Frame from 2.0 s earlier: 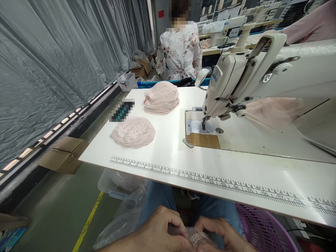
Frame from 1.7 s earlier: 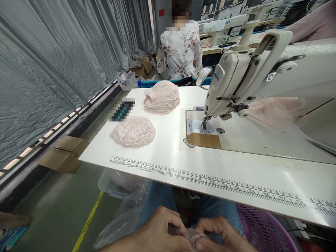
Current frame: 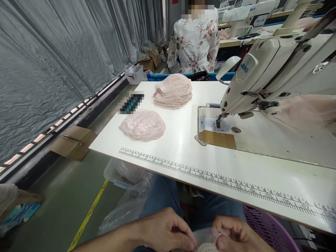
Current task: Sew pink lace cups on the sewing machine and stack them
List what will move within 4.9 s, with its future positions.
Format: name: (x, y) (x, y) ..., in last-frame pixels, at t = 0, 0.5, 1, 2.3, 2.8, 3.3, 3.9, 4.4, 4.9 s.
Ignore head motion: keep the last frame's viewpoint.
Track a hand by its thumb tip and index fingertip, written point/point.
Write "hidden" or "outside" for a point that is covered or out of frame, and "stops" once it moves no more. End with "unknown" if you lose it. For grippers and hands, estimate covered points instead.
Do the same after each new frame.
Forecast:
pink lace cup with sheer mesh lining: (206, 244) (208, 250) (203, 251) outside (206, 251) outside outside outside outside
left hand: outside outside outside (188, 251)/(196, 251) outside outside outside outside outside
right hand: (215, 238)/(221, 245) (219, 249)/outside outside unknown

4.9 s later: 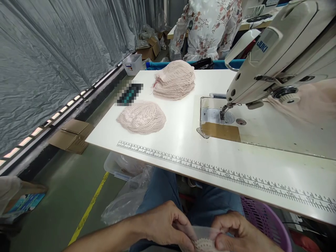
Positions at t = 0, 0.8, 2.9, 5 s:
pink lace cup with sheer mesh lining: (205, 242) (201, 242) (199, 237) (227, 164)
left hand: outside/(200, 247) outside/(200, 250) (191, 240)/(197, 239) (173, 115)/(152, 134)
right hand: (213, 244)/(209, 249) outside unknown

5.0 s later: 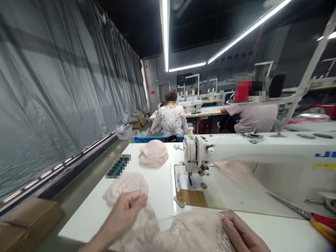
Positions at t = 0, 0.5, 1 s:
pink lace cup with sheer mesh lining: (186, 232) (222, 240) outside
left hand: (146, 191)/(133, 209) outside/(212, 229) (191, 249)/(194, 250)

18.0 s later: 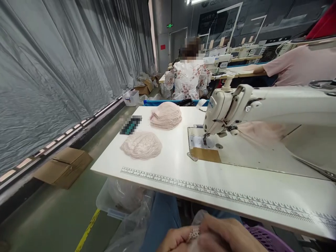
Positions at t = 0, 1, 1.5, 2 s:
pink lace cup with sheer mesh lining: hidden hidden (190, 246) (177, 251)

